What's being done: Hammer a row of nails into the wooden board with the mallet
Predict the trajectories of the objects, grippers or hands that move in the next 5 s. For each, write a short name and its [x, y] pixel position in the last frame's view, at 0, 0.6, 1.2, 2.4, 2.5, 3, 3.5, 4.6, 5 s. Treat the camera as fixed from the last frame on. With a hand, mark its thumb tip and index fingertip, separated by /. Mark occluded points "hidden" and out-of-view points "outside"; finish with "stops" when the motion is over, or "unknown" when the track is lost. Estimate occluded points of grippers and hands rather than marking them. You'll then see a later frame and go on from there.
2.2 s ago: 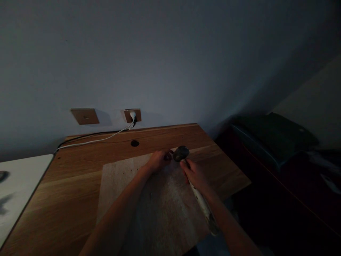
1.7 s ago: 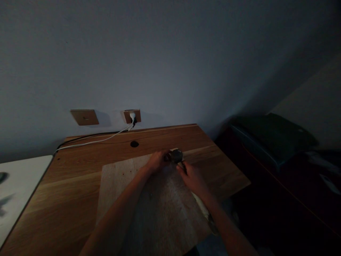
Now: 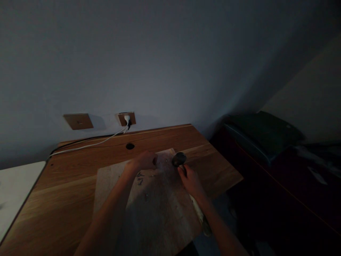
mallet with black head and pale handle: [189, 188] [189, 189] [189, 188] [179, 186] [179, 186] [178, 187] [184, 200] stops
left hand: [152, 167]/[154, 166] [155, 164]/[159, 165] [155, 162]/[159, 163] [157, 161]/[164, 158] [156, 161]/[163, 158] [156, 162]/[163, 158] [155, 164]/[163, 159] [147, 164]/[153, 162] [147, 163]/[153, 161]
right hand: [179, 167]/[178, 169] [179, 168]/[178, 170] [179, 167]/[178, 170] [166, 167]/[166, 171] [166, 166]/[166, 170] [166, 167]/[166, 170] [173, 179]/[171, 183] stops

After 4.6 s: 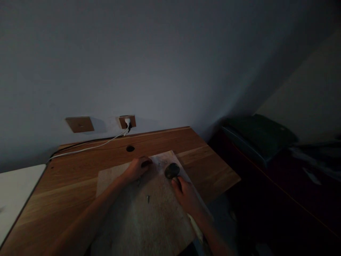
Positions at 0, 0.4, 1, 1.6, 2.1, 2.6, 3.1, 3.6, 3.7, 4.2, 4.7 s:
mallet with black head and pale handle: [184, 201] [184, 202] [184, 202] [184, 202] [172, 192] [174, 202] [175, 202] [175, 202] [175, 202] [175, 202] [167, 193]
left hand: [147, 167]/[152, 165] [147, 166]/[153, 164] [148, 165]/[154, 164] [149, 168]/[153, 167] [149, 170]/[154, 160] [140, 179]/[142, 175] [139, 169]/[144, 171] [140, 170]/[144, 173] [140, 170]/[144, 172] [143, 169]/[148, 169] [142, 170]/[147, 166]
right hand: [173, 180]/[171, 184] [173, 180]/[172, 186] [173, 181]/[172, 186] [172, 181]/[172, 186] [159, 172]/[159, 177] [161, 181]/[160, 185] [161, 181]/[161, 185] [161, 181]/[160, 185] [161, 181]/[160, 185] [161, 181]/[161, 186] [153, 173]/[154, 178]

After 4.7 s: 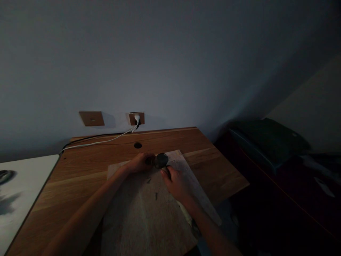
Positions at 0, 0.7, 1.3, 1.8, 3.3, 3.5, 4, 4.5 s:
mallet with black head and pale handle: [175, 191] [173, 193] [176, 202] [176, 202] [167, 195] [173, 198] [175, 202] [178, 204]
left hand: [150, 166]/[155, 163] [150, 166]/[155, 162] [140, 167]/[143, 167] [140, 168]/[145, 169] [145, 168]/[150, 166] [142, 174]/[142, 169] [144, 178]/[147, 173] [152, 174]/[152, 176]
right hand: [162, 171]/[162, 175] [160, 173]/[160, 175] [164, 181]/[163, 184] [163, 181]/[163, 183] [154, 175]/[154, 179] [159, 178]/[159, 182] [161, 182]/[161, 185] [166, 182]/[165, 185]

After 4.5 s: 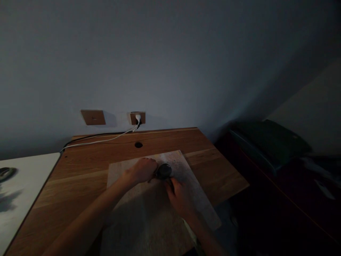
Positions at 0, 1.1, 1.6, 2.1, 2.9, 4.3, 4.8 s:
mallet with black head and pale handle: [178, 203] [178, 203] [177, 203] [178, 204] [179, 203] [162, 194] [173, 201]
left hand: [152, 173]/[152, 175] [138, 171]/[144, 163] [140, 171]/[143, 169] [138, 168]/[141, 168] [138, 170]/[142, 170] [138, 170]/[144, 162] [144, 174]/[144, 170]
right hand: [167, 182]/[166, 185] [166, 182]/[166, 186] [166, 182]/[165, 186] [166, 182]/[165, 185] [166, 182]/[165, 186] [149, 174]/[149, 177] [160, 179]/[160, 184]

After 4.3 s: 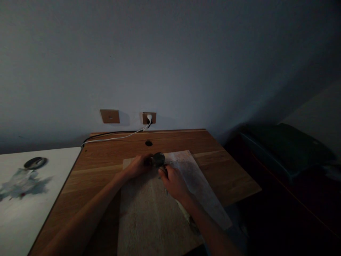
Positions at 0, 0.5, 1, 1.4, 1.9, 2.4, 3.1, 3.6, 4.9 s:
mallet with black head and pale handle: [173, 190] [184, 197] [186, 199] [186, 199] [186, 199] [186, 200] [176, 194] [168, 191] [187, 200]
small metal nail: hidden hidden [152, 161] [141, 164] [143, 164] [147, 163] [149, 160] hidden [148, 167]
left hand: [150, 166]/[155, 160] [155, 170]/[155, 166] [153, 169]/[154, 169] [142, 165]/[145, 167] [144, 165]/[147, 169] [146, 165]/[149, 169] [145, 166]/[150, 161] [146, 166]/[151, 160] [160, 189]/[163, 187]
right hand: [160, 170]/[160, 174] [171, 175]/[171, 181] [175, 178]/[174, 181] [175, 179]/[174, 181] [175, 179]/[174, 181] [175, 178]/[174, 181] [163, 172]/[161, 176] [155, 171]/[156, 174] [175, 179]/[174, 183]

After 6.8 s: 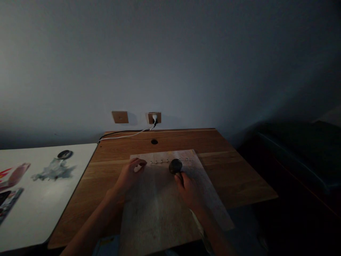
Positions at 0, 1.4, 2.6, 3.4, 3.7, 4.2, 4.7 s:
mallet with black head and pale handle: [187, 197] [164, 187] [195, 202] [179, 194] stops
left hand: [142, 166]/[146, 165] [142, 166]/[146, 157] [143, 165]/[146, 159] [143, 165]/[146, 161] [142, 165]/[145, 159] [141, 218]/[145, 195] [150, 218]/[154, 195]
right hand: [176, 176]/[175, 179] [150, 168]/[152, 171] [194, 179]/[188, 184] [185, 193]/[184, 185] [185, 210]/[182, 197] [190, 214]/[191, 195] [196, 210]/[195, 193]

